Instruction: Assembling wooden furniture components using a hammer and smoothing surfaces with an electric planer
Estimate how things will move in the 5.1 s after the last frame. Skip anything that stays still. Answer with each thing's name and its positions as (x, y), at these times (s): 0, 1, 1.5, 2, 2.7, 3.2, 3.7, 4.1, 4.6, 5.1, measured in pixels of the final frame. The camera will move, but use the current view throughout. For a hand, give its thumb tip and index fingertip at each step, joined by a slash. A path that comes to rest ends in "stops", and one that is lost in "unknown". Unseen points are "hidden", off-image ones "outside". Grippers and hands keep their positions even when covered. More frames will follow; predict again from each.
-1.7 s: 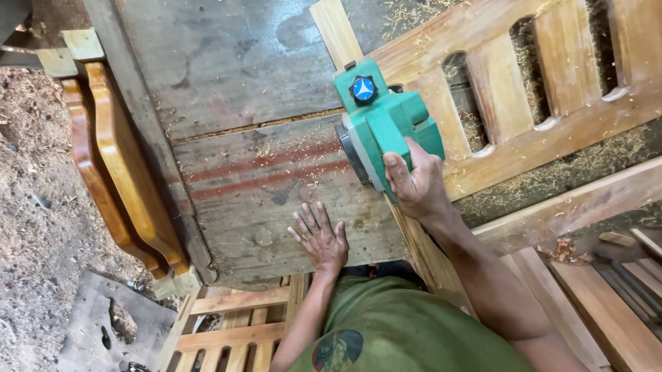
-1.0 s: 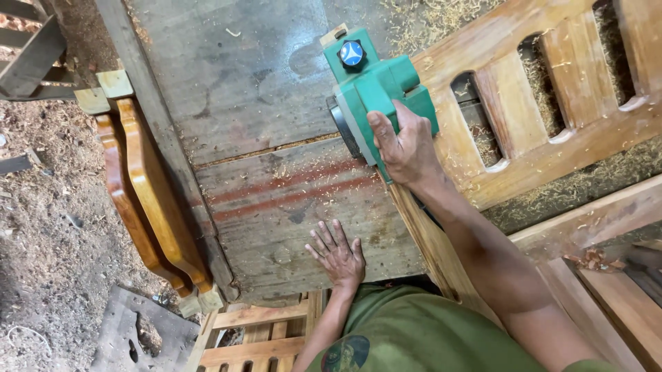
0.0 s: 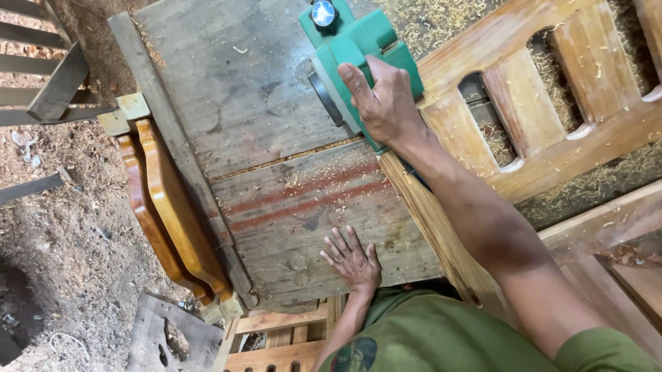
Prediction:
green electric planer: (360, 66) (348, 52) (557, 199) (553, 275) (554, 310) (570, 344) (555, 370) (528, 357) (486, 296) (469, 264)
left hand: (372, 245)/(347, 228) (371, 245)/(346, 228) (376, 169)/(367, 140) (392, 133)/(381, 97) (401, 135)/(396, 106) (459, 253)/(465, 228) (461, 248)/(462, 227) (405, 194)/(380, 175) (356, 195)/(317, 186) (357, 192)/(317, 184)
right hand: (348, 76)/(356, 95) (325, 42)/(342, 65) (575, 238)/(548, 244) (581, 318)/(556, 312) (581, 359)/(556, 359) outside outside outside (506, 338)/(486, 318) (485, 304)/(468, 289)

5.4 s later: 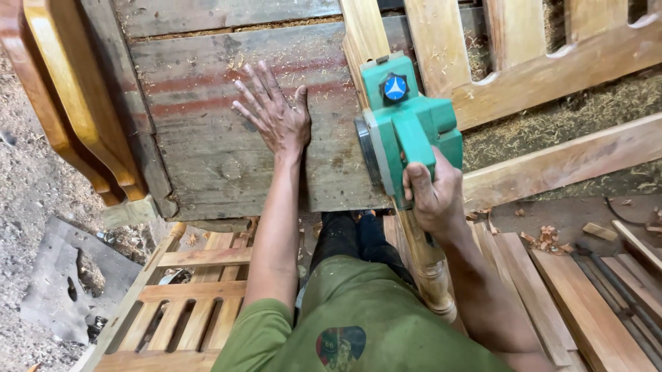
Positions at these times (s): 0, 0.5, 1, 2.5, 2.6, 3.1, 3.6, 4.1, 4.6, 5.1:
green electric planer: (408, 129) (478, 178) (493, 235) (416, 163) (423, 181) (426, 212) (420, 196) (409, 161) (401, 118) (392, 78)
left hand: (306, 87)/(261, 66) (302, 90)/(262, 67) (411, 163)/(413, 128) (285, 31)/(246, 6) (285, 25)/(250, 1) outside (274, 18)/outside (274, 16)/outside (275, 16)/outside (276, 12)/outside
right hand: (414, 163)/(403, 165) (514, 241)/(478, 216) (522, 284)/(494, 257) (429, 208)/(416, 209) (440, 223)/(423, 224) (443, 259)/(426, 252) (435, 249)/(419, 237) (424, 211)/(409, 203) (413, 164)/(400, 164) (406, 120)/(392, 130)

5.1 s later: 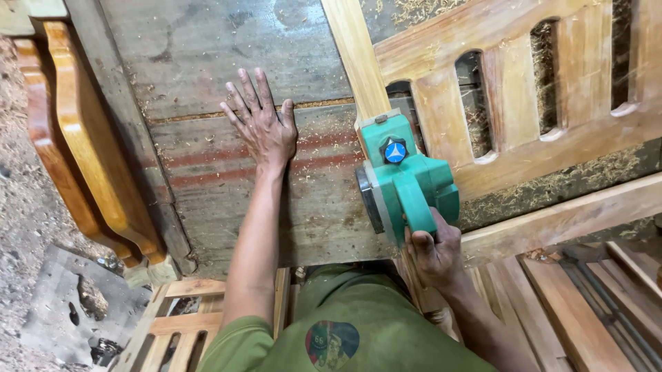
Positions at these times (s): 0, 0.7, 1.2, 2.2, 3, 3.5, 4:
green electric planer: (405, 185) (404, 193) (393, 160) (377, 100) (356, 34) outside outside
right hand: (422, 237)/(405, 223) (420, 245)/(406, 234) (407, 210)/(395, 201) (388, 137)/(377, 152) (358, 56)/(356, 99) (341, 4)/(342, 60) outside

